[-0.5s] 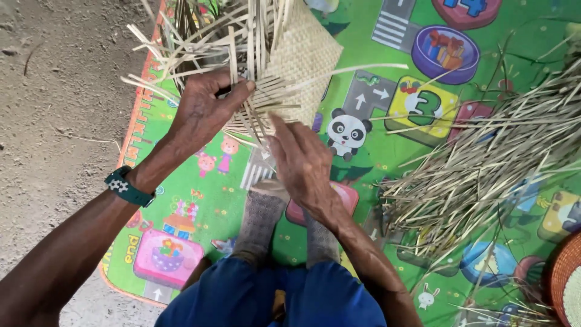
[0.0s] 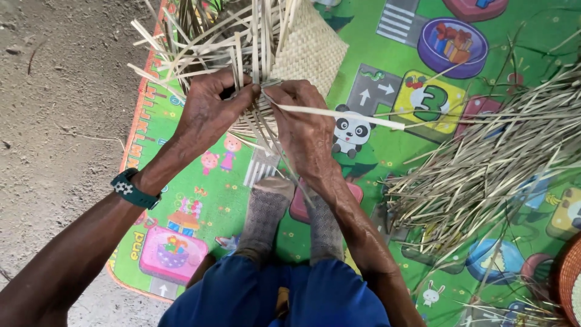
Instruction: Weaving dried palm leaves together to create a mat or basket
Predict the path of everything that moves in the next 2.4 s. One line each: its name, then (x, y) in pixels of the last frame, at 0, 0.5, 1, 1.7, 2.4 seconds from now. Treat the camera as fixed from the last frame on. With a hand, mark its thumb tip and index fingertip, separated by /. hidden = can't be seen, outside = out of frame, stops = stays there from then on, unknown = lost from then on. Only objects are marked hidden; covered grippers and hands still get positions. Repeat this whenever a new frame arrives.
partly woven palm leaf basket: (274, 56) (263, 50) (265, 47) (263, 50) (285, 58)
left hand: (254, 85)/(259, 87) (263, 96)/(260, 105) (249, 86)/(251, 76) (241, 85)/(242, 78) (282, 59)/(279, 60)
right hand: (274, 96)/(266, 89) (286, 67)/(282, 61) (263, 92)/(263, 64) (249, 102)/(248, 82) (271, 111)/(272, 97)

